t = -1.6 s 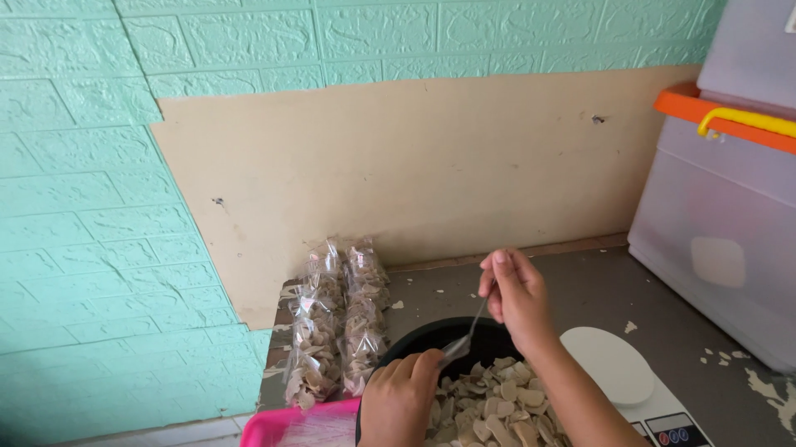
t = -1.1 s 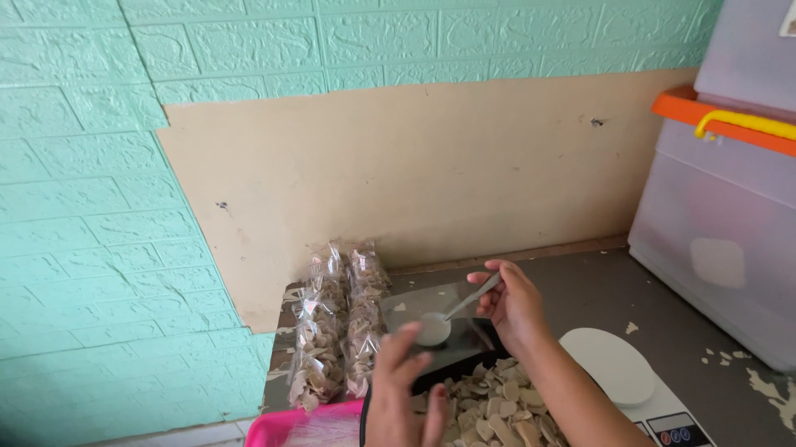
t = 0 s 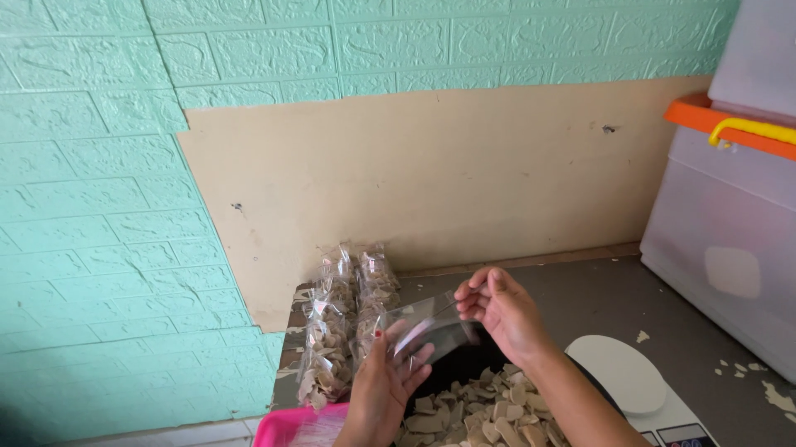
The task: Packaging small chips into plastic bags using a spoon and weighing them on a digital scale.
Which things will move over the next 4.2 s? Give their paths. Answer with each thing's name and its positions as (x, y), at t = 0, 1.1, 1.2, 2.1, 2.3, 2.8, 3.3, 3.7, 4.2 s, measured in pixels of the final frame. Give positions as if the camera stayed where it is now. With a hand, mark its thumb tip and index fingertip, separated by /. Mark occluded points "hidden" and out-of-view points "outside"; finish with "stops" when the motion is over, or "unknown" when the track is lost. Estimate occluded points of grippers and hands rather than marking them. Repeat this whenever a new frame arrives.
metal spoon: (435, 325) (437, 333) (438, 333) (438, 332) (468, 298) (520, 322) (505, 353) hidden hidden
small clear plastic bag: (425, 333) (418, 339) (418, 339) (417, 332) (411, 332) (411, 332) (406, 331) (409, 324) (417, 329)
left hand: (377, 336)/(407, 321) (376, 336)/(400, 327) (378, 336)/(402, 327) (373, 338)/(391, 337) (375, 337)/(393, 336) (372, 338)/(392, 333) (369, 338)/(392, 335) (370, 334)/(387, 338) (373, 331)/(398, 327)
right hand: (489, 276)/(472, 289) (486, 289)/(473, 302) (493, 285)/(481, 301) (502, 281)/(485, 297) (542, 260)/(524, 270) (534, 264)/(518, 273) (481, 291)/(483, 315) (549, 293)/(526, 331) (549, 266)/(530, 310)

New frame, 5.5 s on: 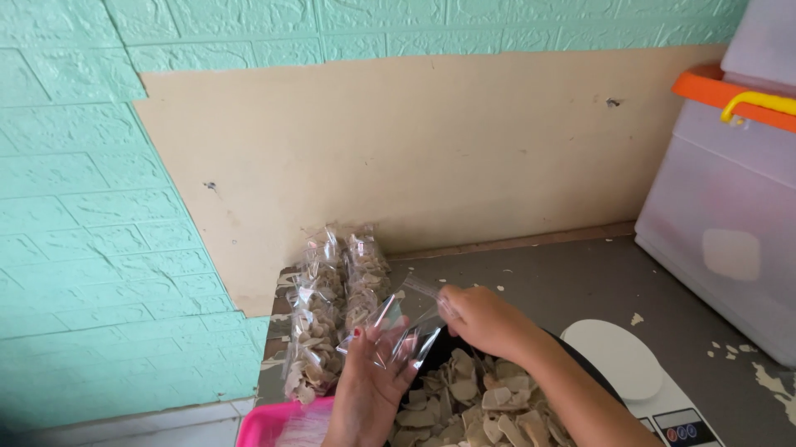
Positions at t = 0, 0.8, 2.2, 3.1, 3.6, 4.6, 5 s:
metal spoon: hidden (471, 328) (442, 338) (463, 335) (472, 335) (466, 340) (465, 339)
left hand: (358, 331)/(377, 334) (355, 332)/(379, 330) (356, 333)/(381, 328) (355, 334)/(381, 328) (353, 335)/(383, 327) (350, 335)/(378, 320) (348, 337)/(372, 317)
right hand: (447, 306)/(453, 319) (462, 291)/(453, 301) (459, 286)/(450, 301) (462, 293)/(456, 303) (475, 290)/(469, 310) (476, 292)/(467, 313) (481, 290)/(473, 308)

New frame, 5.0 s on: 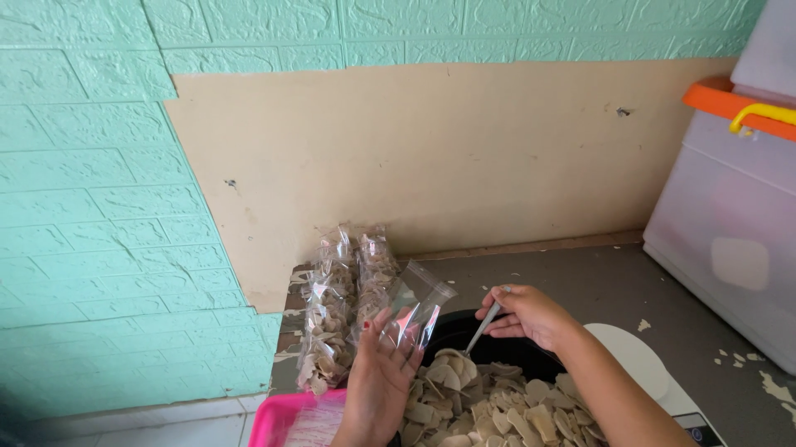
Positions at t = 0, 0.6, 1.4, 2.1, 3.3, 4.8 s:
metal spoon: (476, 335) (492, 325) (504, 277) (516, 286) (482, 338) (479, 342)
small clear plastic bag: (410, 310) (408, 314) (438, 327) (415, 307) (411, 314) (405, 314)
left hand: (366, 327)/(388, 309) (370, 325)/(392, 310) (400, 321)/(425, 313) (385, 321)/(402, 307) (390, 329)/(399, 308) (375, 327)/(393, 309)
right hand: (493, 288)/(485, 305) (510, 272)/(498, 288) (548, 227)/(532, 240) (548, 238)/(531, 246) (487, 291)/(480, 311) (488, 294)/(482, 312)

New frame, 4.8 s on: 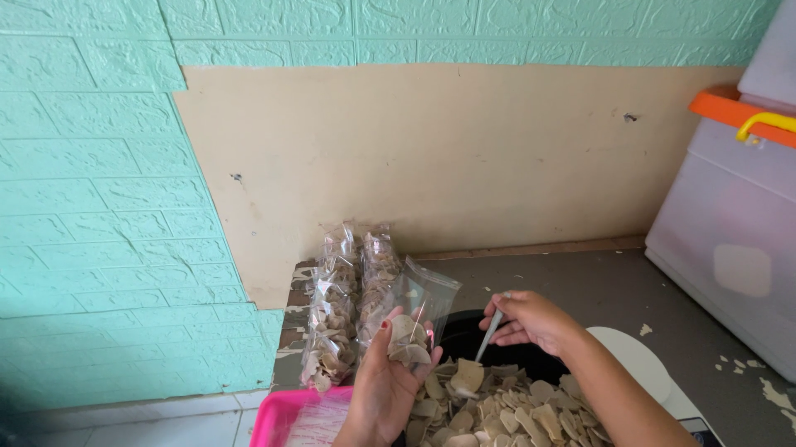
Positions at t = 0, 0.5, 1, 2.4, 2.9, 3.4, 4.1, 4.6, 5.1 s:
metal spoon: (484, 344) (488, 341) (525, 275) (462, 336) (463, 339) (459, 342) stops
small clear plastic bag: (413, 314) (414, 315) (428, 322) (419, 317) stops
left hand: (383, 326)/(400, 309) (383, 326)/(398, 310) (403, 324)/(423, 310) (399, 330)/(402, 309) (399, 331)/(404, 310) (398, 331)/(402, 311) (396, 334)/(403, 312) (392, 333)/(403, 313) (391, 331)/(401, 312)
right hand: (494, 296)/(488, 314) (500, 289)/(492, 306) (566, 236)/(548, 245) (464, 304)/(454, 315) (467, 301)/(459, 316) (463, 303)/(456, 322) (476, 304)/(464, 320) stops

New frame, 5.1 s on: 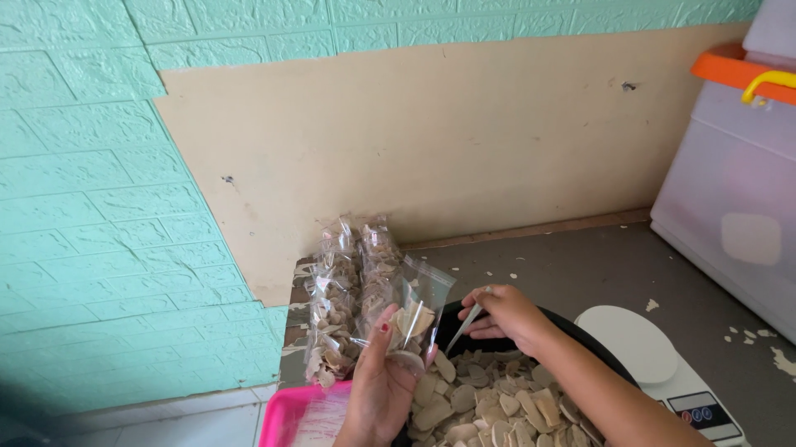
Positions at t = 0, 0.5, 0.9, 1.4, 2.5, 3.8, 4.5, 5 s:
metal spoon: (458, 335) (486, 313) (514, 282) (472, 280) hidden (470, 325) stops
small clear plastic bag: (412, 314) (409, 313) (429, 323) (443, 326) (414, 319) (413, 320) (413, 318) (401, 318)
left hand: (384, 327)/(396, 306) (377, 326)/(392, 304) (397, 324)/(419, 307) (406, 323)/(432, 311) (386, 326)/(400, 338) (385, 327)/(397, 342) (384, 325)/(402, 321) (375, 326)/(391, 312)
right hand: (476, 290)/(464, 305) (506, 263)/(492, 275) (542, 235)/(527, 243) (510, 230)/(494, 236) (470, 305)/(465, 309) (488, 279)/(476, 292) stops

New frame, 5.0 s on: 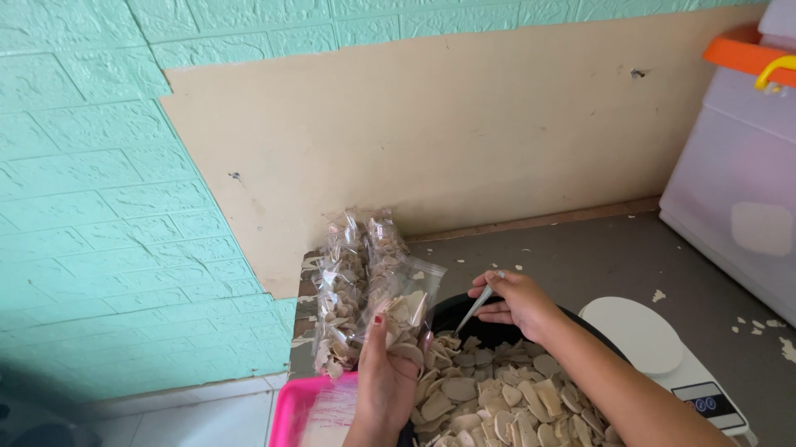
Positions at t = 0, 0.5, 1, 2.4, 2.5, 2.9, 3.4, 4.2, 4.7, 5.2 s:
metal spoon: (468, 317) (478, 311) (513, 267) (483, 323) (481, 327) (480, 320) (480, 318) (484, 310) (496, 238) (421, 261)
small clear plastic bag: (404, 312) (404, 309) (412, 309) (385, 320) (384, 316) (388, 318) (387, 318) (388, 319) (391, 318) (395, 322)
left hand: (379, 320)/(395, 305) (377, 319)/(387, 298) (389, 314)/(401, 297) (367, 322)/(383, 306) (363, 322)/(380, 306) (355, 325)/(381, 301) (354, 324)/(381, 301) (357, 324)/(378, 302) (356, 322)/(384, 300) (354, 321)/(385, 299)
right hand: (489, 272)/(477, 284) (500, 265)/(487, 276) (533, 218)/(517, 224) (476, 308)/(462, 302) (476, 299)/(465, 298) (496, 283)/(483, 290) (506, 277)/(492, 284) (516, 270)/(501, 274) (536, 194)/(519, 201) (434, 205)/(421, 215)

